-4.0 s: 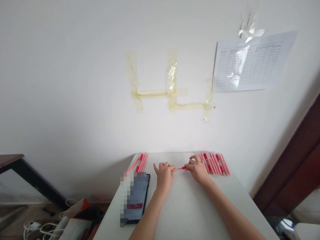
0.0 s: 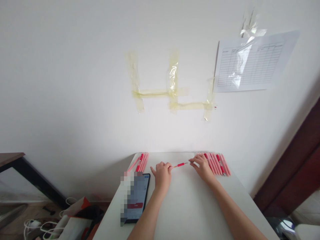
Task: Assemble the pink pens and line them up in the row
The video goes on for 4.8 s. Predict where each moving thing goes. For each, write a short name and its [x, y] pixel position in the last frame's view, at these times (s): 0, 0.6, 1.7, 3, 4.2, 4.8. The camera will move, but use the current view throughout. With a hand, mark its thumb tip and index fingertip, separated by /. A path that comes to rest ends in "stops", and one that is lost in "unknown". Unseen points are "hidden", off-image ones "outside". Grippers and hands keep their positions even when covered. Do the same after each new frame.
red ink refill: [177, 166] [176, 166] [177, 167] [175, 167] [177, 167] [185, 164]
small metal pen spring: [186, 163] [185, 164] [186, 166] [191, 167] hidden [191, 167]
right hand: [191, 162]/[188, 161] [195, 164]/[189, 165] [190, 165]/[187, 163] [193, 166]/[193, 169] [187, 167]/[186, 167] [193, 163]/[191, 163]

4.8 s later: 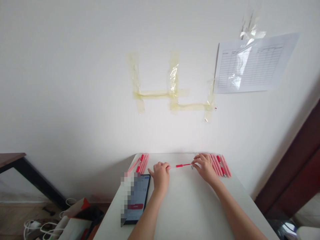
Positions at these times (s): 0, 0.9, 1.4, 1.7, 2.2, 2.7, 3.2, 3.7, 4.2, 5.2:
red pen grip sleeve: [179, 166] [174, 160] [175, 160] [175, 161] [175, 161] [177, 163] [184, 168] [186, 167] stops
right hand: [193, 164]/[192, 164] [195, 169]/[194, 171] [190, 169]/[191, 172] [190, 170]/[192, 174] [192, 170]/[193, 175] [190, 167]/[190, 170] [187, 168]/[184, 166] [189, 167]/[186, 167] [192, 164]/[189, 163] [189, 167]/[185, 164]

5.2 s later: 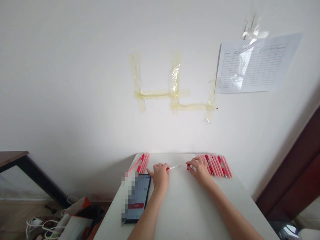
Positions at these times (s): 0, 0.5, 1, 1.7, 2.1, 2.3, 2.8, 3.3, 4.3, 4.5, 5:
left hand: [168, 170]/[169, 170] [168, 170]/[169, 171] [169, 170]/[169, 170] [167, 168]/[167, 166] [164, 169]/[165, 166] [163, 169]/[165, 166] [173, 171]/[174, 167] [171, 171]/[172, 170] [172, 169]/[176, 167] [173, 170]/[176, 167] [175, 170]/[179, 168]
right hand: [190, 167]/[186, 164] [190, 168]/[186, 164] [190, 165]/[188, 162] [204, 160]/[201, 157] [204, 162]/[201, 160] [203, 161]/[200, 160] [190, 168]/[185, 163] [191, 168]/[186, 166] [190, 165]/[188, 163] [189, 165]/[187, 164] [187, 166]/[185, 166]

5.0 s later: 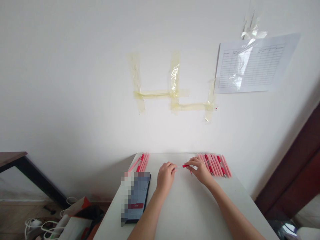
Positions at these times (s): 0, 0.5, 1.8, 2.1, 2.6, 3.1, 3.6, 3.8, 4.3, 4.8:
clear pen barrel with red end: [177, 167] [177, 167] [168, 168] [167, 168] [167, 168] [167, 168] [170, 165] stops
red pen grip sleeve: [186, 166] [184, 167] [173, 165] [172, 165] [172, 165] [172, 165] [175, 162] stops
red ink refill: [191, 172] [191, 172] [191, 172] [189, 167] [188, 168] [187, 170] [190, 159] stops
left hand: [175, 170]/[178, 168] [176, 171]/[180, 168] [165, 171]/[166, 168] [165, 171]/[166, 168] [166, 171]/[166, 167] [166, 170]/[166, 168] [167, 168]/[169, 165] stops
right hand: [187, 166]/[184, 166] [185, 167]/[183, 167] [194, 166]/[194, 166] [190, 171]/[194, 173] [192, 172]/[193, 174] [195, 172]/[194, 174] [197, 161]/[196, 162] stops

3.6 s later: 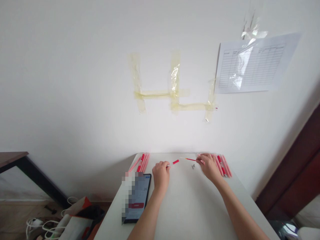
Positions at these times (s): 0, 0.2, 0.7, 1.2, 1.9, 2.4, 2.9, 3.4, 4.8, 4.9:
clear pen barrel with red end: [170, 165] [171, 165] [171, 164] [171, 164] [173, 166] [177, 168] [175, 168] [176, 168] [170, 169] [170, 169]
red pen grip sleeve: [175, 162] [177, 161] [177, 162] [177, 162] [179, 165] [183, 167] [182, 166] [183, 167] [176, 167] [176, 167]
red ink refill: [190, 159] [191, 159] [191, 160] [191, 160] [188, 164] [186, 166] [179, 167] [178, 168] [172, 168] [172, 168]
left hand: [168, 168]/[169, 165] [169, 168]/[171, 165] [169, 168]/[171, 165] [169, 168]/[171, 165] [171, 169]/[173, 166] [174, 170]/[177, 168] [173, 169]/[176, 167] [174, 169]/[177, 168] [168, 171]/[170, 170] [168, 171]/[170, 170]
right hand: [198, 161]/[197, 162] [200, 160]/[198, 161] [200, 161]/[198, 163] [200, 160]/[198, 162] [198, 161]/[196, 164] [191, 164]/[190, 167] [191, 165]/[190, 165] [189, 166]/[188, 167] [194, 167]/[194, 169] [194, 167]/[194, 169]

